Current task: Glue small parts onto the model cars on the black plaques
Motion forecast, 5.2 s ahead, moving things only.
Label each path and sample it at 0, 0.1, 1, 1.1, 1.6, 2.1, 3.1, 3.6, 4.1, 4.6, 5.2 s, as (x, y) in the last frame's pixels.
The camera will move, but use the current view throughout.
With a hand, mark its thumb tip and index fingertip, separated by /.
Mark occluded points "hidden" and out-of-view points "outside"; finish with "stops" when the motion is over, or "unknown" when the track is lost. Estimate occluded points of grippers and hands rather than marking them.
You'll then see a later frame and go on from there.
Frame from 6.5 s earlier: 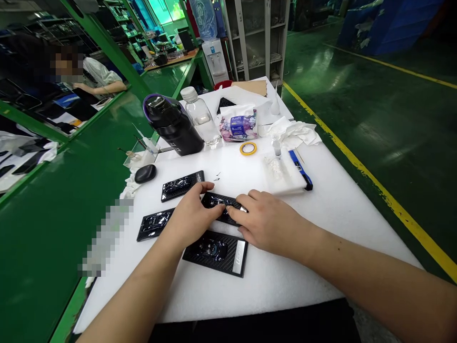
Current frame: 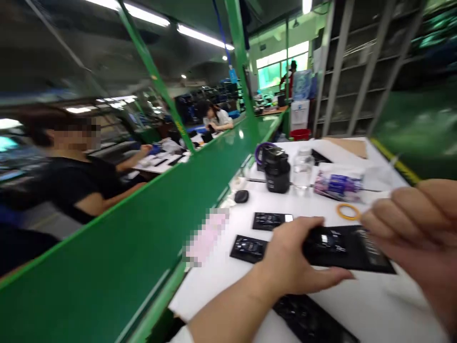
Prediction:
black plaque with dark blue model car: (336, 248) (338, 241) (325, 234) (325, 234) (323, 234) (323, 235) (232, 279) (256, 287) stops
clear glue syringe with blue tip: hidden hidden (413, 202) (409, 203) (400, 203) (401, 204) outside (396, 224) (385, 216) (376, 220) (377, 249)
tiny dark model car part: hidden hidden hidden hidden hidden hidden (313, 221) (313, 221) (311, 218) (319, 200) (336, 233)
left hand: (363, 286)/(329, 219) (350, 271)/(324, 218) (335, 251)/(315, 214) (336, 252)/(316, 214) (336, 253)/(316, 216) (338, 255)/(317, 218) (233, 294)/(237, 245) (285, 255)/(288, 238) (315, 219)/(307, 213) (329, 199)/(324, 206) (341, 230)/(325, 221)

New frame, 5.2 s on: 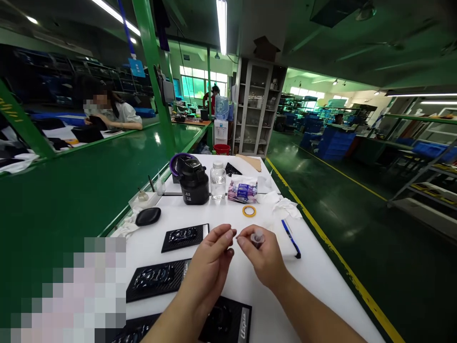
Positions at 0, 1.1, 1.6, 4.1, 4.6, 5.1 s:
black plaque with dark blue model car: (132, 333) (132, 333) (132, 333) (132, 333) outside outside
clear glue syringe with blue tip: (256, 238) (254, 236) (259, 235) (260, 228) stops
tiny dark model car part: (235, 235) (238, 234) (242, 243) outside outside outside
left hand: (236, 231)/(229, 227) (237, 230)/(231, 224) (242, 243)/(238, 249) outside outside outside/(108, 342)

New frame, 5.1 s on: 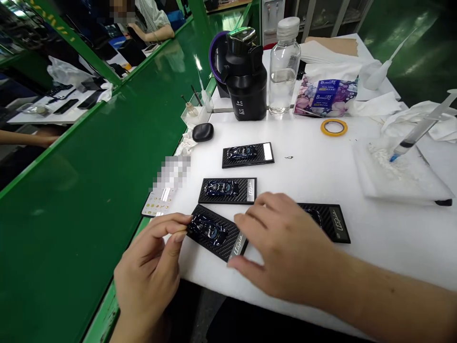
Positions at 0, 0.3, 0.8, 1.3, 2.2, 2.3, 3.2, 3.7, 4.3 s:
tiny dark model car part: (189, 228) (191, 205) (224, 184) (226, 183) hidden hidden hidden hidden hidden
left hand: (182, 231)/(188, 228) (188, 207)/(193, 206) (220, 184)/(221, 188) (222, 183)/(224, 187) (220, 182)/(216, 167) (219, 181)/(217, 167) (219, 181)/(218, 168) (220, 181)/(211, 162) (220, 182)/(212, 164)
right hand: (233, 255)/(241, 230) (255, 199)/(244, 189) (242, 209)/(239, 194) (240, 210)/(232, 191) (233, 211)/(226, 185) (234, 211)/(226, 186) (236, 205)/(227, 187) (235, 211)/(226, 185) (236, 211)/(227, 189)

